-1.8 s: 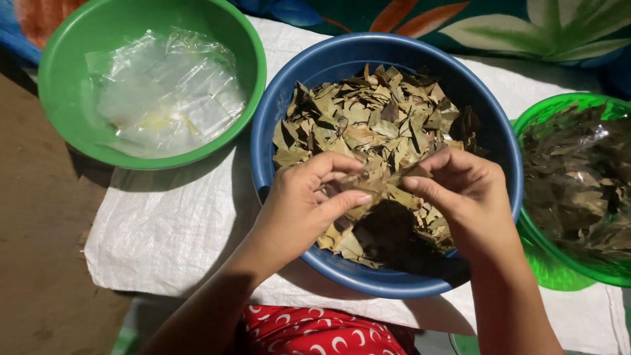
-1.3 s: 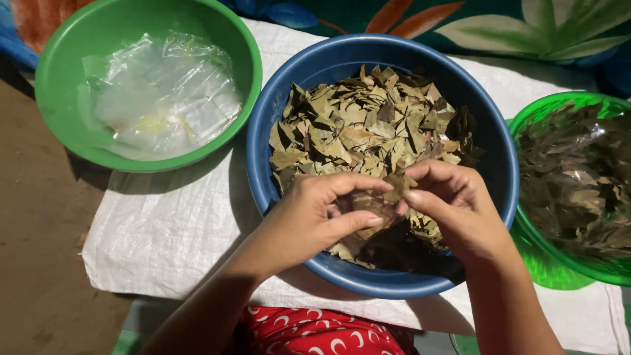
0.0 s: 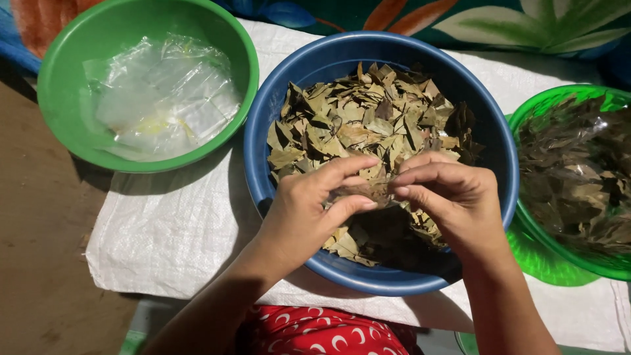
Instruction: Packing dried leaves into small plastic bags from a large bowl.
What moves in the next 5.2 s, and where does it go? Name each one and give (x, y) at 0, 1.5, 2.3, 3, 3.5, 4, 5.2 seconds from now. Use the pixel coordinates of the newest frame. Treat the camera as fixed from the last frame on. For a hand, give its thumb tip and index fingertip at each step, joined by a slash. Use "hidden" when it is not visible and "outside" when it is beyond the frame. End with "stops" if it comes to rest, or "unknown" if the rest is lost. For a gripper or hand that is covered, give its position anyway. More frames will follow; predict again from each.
small clear plastic bag of leaves: (369, 192) (370, 190) (373, 191) (523, 196) (580, 198) (576, 182) (576, 182)
left hand: (370, 205)/(374, 160) (370, 200)/(372, 181) (376, 201)/(375, 188) (365, 212)/(359, 191) (355, 217)/(352, 202) (357, 227)/(350, 216) (194, 111)/(196, 112)
right hand: (397, 191)/(395, 185) (382, 193)/(379, 190) (396, 186)/(409, 173) unknown

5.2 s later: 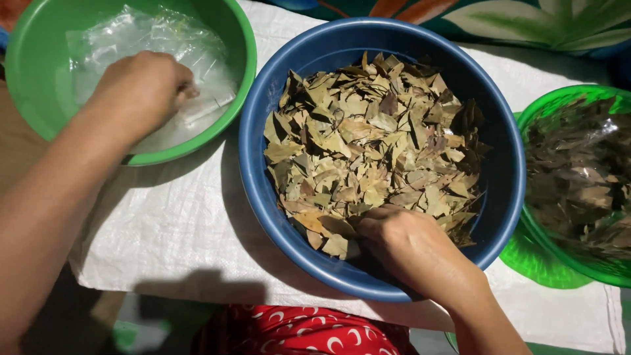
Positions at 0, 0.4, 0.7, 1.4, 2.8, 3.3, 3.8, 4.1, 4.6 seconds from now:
small clear plastic bag: (189, 94) (150, 49) (272, 154) (369, 201) (360, 182) (375, 193) (383, 196) (388, 202) (393, 205)
large dried leaf: (350, 225) (357, 201) (386, 181) (394, 182) (405, 181) (396, 197) (403, 193) (406, 196) (408, 204)
left hand: (184, 99)/(187, 100) (137, 21)/(152, 29) (276, 141)/(294, 137) (374, 205)/(387, 193) (352, 184)/(349, 117) (370, 192)/(378, 180) (380, 192)/(375, 200) (386, 200)/(395, 190) (402, 200)/(385, 218)
right hand: (365, 241)/(367, 242) (374, 217)/(370, 208) (393, 206)/(406, 205) (417, 202)/(411, 193) (398, 202)/(412, 158) (405, 209)/(402, 180) (409, 201)/(404, 172) (404, 210)/(404, 186) (396, 217)/(402, 205)

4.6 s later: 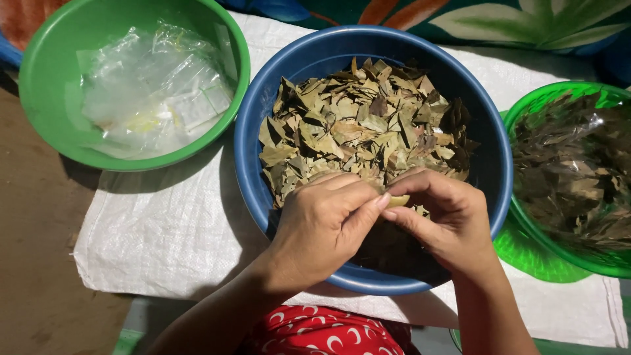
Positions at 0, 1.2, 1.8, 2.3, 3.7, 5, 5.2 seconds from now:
small clear plastic bag: (381, 201) (352, 193) (347, 180) (337, 170) (367, 212) (358, 181) (354, 182)
large dried leaf: (396, 200) (416, 178) (404, 204) (387, 182) (369, 211) (348, 181) (356, 178)
left hand: (386, 195)/(372, 213) (353, 188)/(356, 137) (342, 160)/(327, 126) (340, 155)/(329, 143) (375, 229)/(379, 182) (334, 194)/(341, 163) (333, 191)/(341, 174)
right hand: (385, 213)/(391, 201) (423, 183)/(427, 168) (402, 213)/(418, 205) (386, 186)/(404, 185) (395, 226)/(365, 217) (421, 197)/(407, 188) (382, 255)/(379, 236)

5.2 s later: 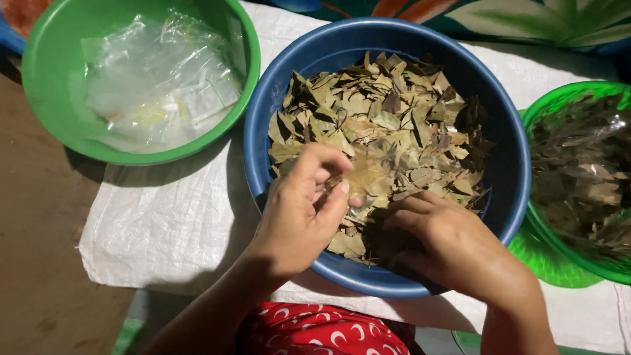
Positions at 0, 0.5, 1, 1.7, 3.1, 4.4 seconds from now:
small clear plastic bag: (365, 179) (362, 184) (361, 190) (360, 200) (364, 203) (366, 210)
large dried leaf: (367, 176) (366, 177) (355, 182) (360, 187) (366, 192) (362, 205)
small bunch of dried leaf pieces: hidden (414, 200) (422, 180) (417, 178) (411, 177) (382, 204)
left hand: (343, 188)/(351, 171) (369, 204)/(372, 195) (354, 200)/(372, 169) (363, 197)/(357, 186) (357, 192)/(376, 201) (375, 226)/(379, 198)
right hand: (389, 254)/(386, 234) (427, 212)/(431, 214) (432, 186)/(434, 172) (418, 186)/(426, 180) (430, 180)/(439, 168) (391, 211)/(406, 186)

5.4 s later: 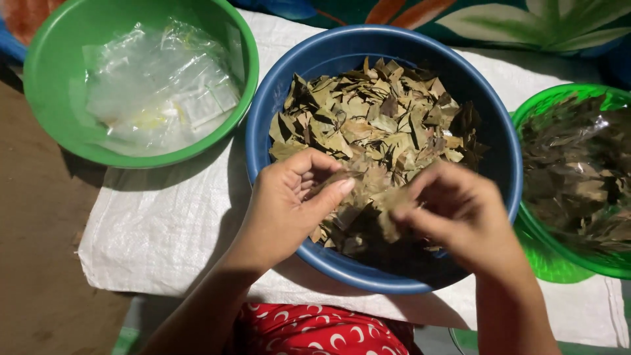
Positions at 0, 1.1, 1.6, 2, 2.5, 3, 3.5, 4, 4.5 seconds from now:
small clear plastic bag: (353, 187) (375, 208) (373, 197) (368, 196) (372, 194) (371, 198) (370, 201) (380, 210) (388, 204)
small bunch of dried leaf pieces: (392, 212) (394, 201) (410, 182) (414, 175) (393, 197) (388, 195) (378, 198) hidden hidden
left hand: (350, 190)/(350, 179) (380, 206)/(381, 198) (368, 201)/(372, 198) (368, 191)/(371, 185) (368, 194)/(372, 180) (375, 207)/(377, 177) (379, 221)/(376, 151) (385, 233)/(395, 176) (387, 212)/(393, 185)
right hand: (399, 216)/(409, 201) (386, 219)/(388, 198) (417, 189)/(419, 151) (415, 180)/(433, 175) (407, 200)/(404, 193) (397, 193)/(415, 192) (391, 217)/(411, 205) (387, 220)/(400, 215) (411, 207)/(391, 203)

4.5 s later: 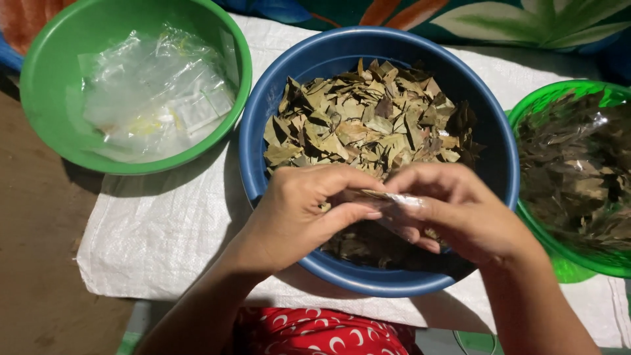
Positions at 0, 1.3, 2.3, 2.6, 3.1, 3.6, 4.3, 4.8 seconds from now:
small clear plastic bag: (380, 205) (359, 187) (361, 193) (364, 198) (369, 202) (368, 184) (361, 186) (362, 192)
small bunch of dried leaf pieces: hidden (430, 193) (400, 184) (392, 191) (401, 194) (416, 164) (412, 179) (387, 185)
left hand: (379, 214)/(383, 186) (346, 194)/(368, 182) (355, 184)/(356, 183) (360, 187)/(361, 188) (363, 192)/(372, 199) (348, 174)/(371, 193) (353, 189)/(343, 163) (361, 196)/(360, 178)
right hand: (402, 209)/(383, 204) (444, 204)/(442, 199) (418, 183)/(411, 178) (409, 197)/(401, 187) (418, 203)/(415, 200) (427, 173)/(429, 156) (427, 191)/(427, 174) (396, 198)/(398, 195)

